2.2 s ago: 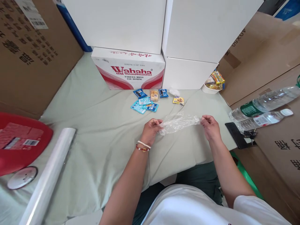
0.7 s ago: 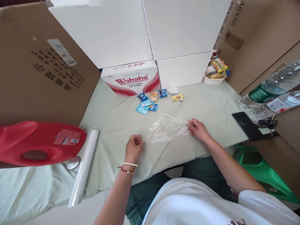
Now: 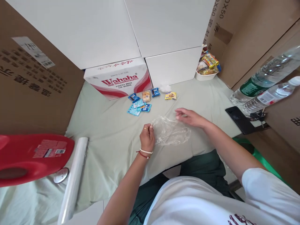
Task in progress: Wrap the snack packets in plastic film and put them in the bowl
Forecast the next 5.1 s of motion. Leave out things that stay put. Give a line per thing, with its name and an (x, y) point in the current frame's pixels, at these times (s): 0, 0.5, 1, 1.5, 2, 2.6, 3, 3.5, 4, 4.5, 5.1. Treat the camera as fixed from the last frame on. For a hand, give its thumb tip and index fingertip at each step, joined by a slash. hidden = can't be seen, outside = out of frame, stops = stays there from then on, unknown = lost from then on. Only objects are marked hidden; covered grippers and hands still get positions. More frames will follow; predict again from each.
clear plastic film sheet: (172, 131) (163, 131) (155, 130) (157, 132) (159, 132) (161, 135) (162, 135) (163, 135) (162, 135) (156, 133) (156, 133)
dark blue snack packet: (155, 92) (155, 92) (155, 92) (155, 92) (155, 92) (155, 92) (155, 92) (155, 92) (155, 92) (155, 92) (154, 101)
left hand: (152, 126)/(152, 128) (141, 125)/(141, 130) (130, 125)/(132, 131) (129, 124)/(133, 130) (129, 125)/(132, 126) (152, 137)/(146, 128) (153, 137)/(146, 128) (155, 138)/(149, 128) (153, 138)/(142, 126) stops
right hand: (175, 121)/(174, 115) (162, 115)/(167, 115) (170, 107)/(175, 107) (159, 145)/(157, 149) (165, 153)/(163, 155) (183, 130)/(184, 127) (179, 130)/(183, 130) (194, 128)/(197, 129) (162, 122)/(159, 116) (157, 98)/(157, 96) (157, 105)/(154, 98)

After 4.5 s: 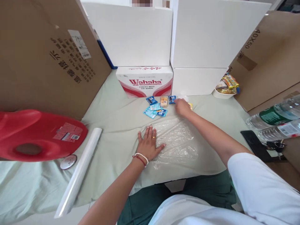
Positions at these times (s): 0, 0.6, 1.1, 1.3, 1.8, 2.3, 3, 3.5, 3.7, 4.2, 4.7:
clear plastic film sheet: (175, 141) (175, 141) (175, 141) (175, 141) (175, 141) (175, 141) (173, 148) (170, 148) (171, 149) (172, 149) (174, 151)
dark blue snack packet: (172, 99) (174, 109) (169, 142) (169, 144) (169, 144) (169, 144) hidden hidden hidden hidden hidden
dark blue snack packet: (151, 100) (151, 100) (151, 100) (151, 100) (147, 100) (168, 141) (175, 139) (169, 144) stops
left hand: (164, 144)/(156, 130) (164, 144)/(156, 129) (160, 140)/(155, 129) (160, 140)/(156, 129) (163, 142)/(156, 129) (158, 138)/(155, 128) (159, 158)/(150, 139) (154, 149)/(146, 149) (160, 148)/(156, 151) (161, 152)/(155, 150) (162, 151)/(152, 152)
right hand: (176, 105)/(175, 103) (176, 113)/(174, 106) (172, 140)/(168, 134) (166, 110)/(166, 111) (150, 105)/(149, 99) (173, 147)/(166, 137) (180, 144)/(174, 134) (173, 148)/(169, 138) (173, 148)/(169, 139) (172, 148)/(169, 140) (172, 148)/(170, 141)

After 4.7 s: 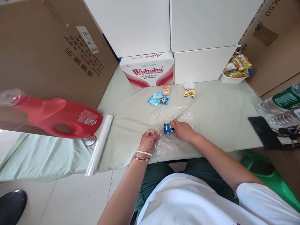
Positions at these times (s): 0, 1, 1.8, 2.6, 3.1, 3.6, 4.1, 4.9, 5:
clear plastic film sheet: (172, 133) (170, 126) (171, 127) (171, 127) (167, 126) (169, 125) (167, 134) stops
left hand: (161, 134)/(153, 134) (152, 135)/(152, 141) (146, 134)/(147, 135) (152, 128)/(150, 120) (141, 119)/(143, 119) (159, 137)/(158, 138) (148, 139)/(148, 142) (161, 136)/(158, 124) (161, 137)/(158, 124)

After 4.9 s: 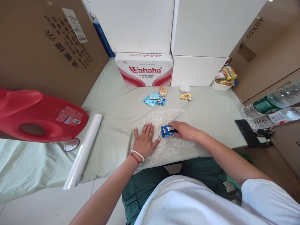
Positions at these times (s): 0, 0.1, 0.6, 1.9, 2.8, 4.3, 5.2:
clear plastic film sheet: (169, 135) (169, 135) (169, 135) (168, 130) (166, 122) (167, 129) (174, 128)
left hand: (159, 138)/(155, 125) (159, 138)/(155, 125) (159, 138)/(155, 125) (150, 152)/(152, 155) (155, 133)/(159, 129) unknown
right hand: (174, 135)/(167, 125) (174, 132)/(169, 124) (171, 135)/(166, 126) (189, 143)/(186, 145) (167, 128)/(164, 128) (163, 133)/(162, 135) (183, 128)/(184, 124)

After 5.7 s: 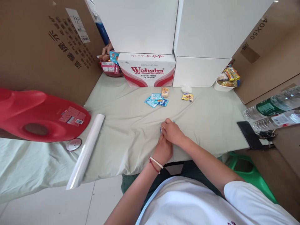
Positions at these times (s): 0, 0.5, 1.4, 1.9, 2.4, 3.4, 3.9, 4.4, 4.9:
clear plastic film sheet: (162, 129) (170, 124) (191, 99) (200, 88) stops
dark blue snack packet: (162, 129) (170, 123) (191, 99) (200, 87) stops
crumpled plastic film: (187, 89) (187, 89) (187, 89) (186, 87) (187, 96) (164, 122) (179, 125) (182, 128) (180, 129)
small piece of plastic film: hidden hidden hidden hidden hidden (183, 83) (176, 88) stops
left hand: (170, 145)/(173, 131) (139, 153)/(141, 154) (148, 142)/(148, 141) unknown

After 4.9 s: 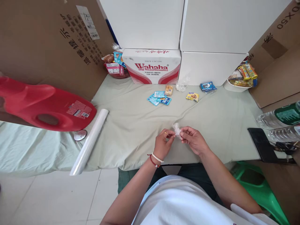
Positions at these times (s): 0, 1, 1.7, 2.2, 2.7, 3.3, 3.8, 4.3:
crumpled plastic film: (177, 131) (172, 134) (177, 136) (170, 135) (168, 132) (165, 133) (165, 131) (166, 129)
left hand: (176, 136)/(175, 134) (158, 132)/(159, 132) (168, 134)/(167, 135) (165, 130)/(162, 133) (163, 129)/(158, 133) (154, 133)/(152, 134) (160, 137)/(155, 138) (158, 129)/(151, 127)
right hand: (180, 132)/(181, 131) (187, 129)/(188, 129) (191, 129)/(192, 129) (175, 138)/(176, 137) (177, 136)/(179, 137) (188, 127)/(192, 128) (166, 136)/(169, 135) (179, 128)/(182, 129)

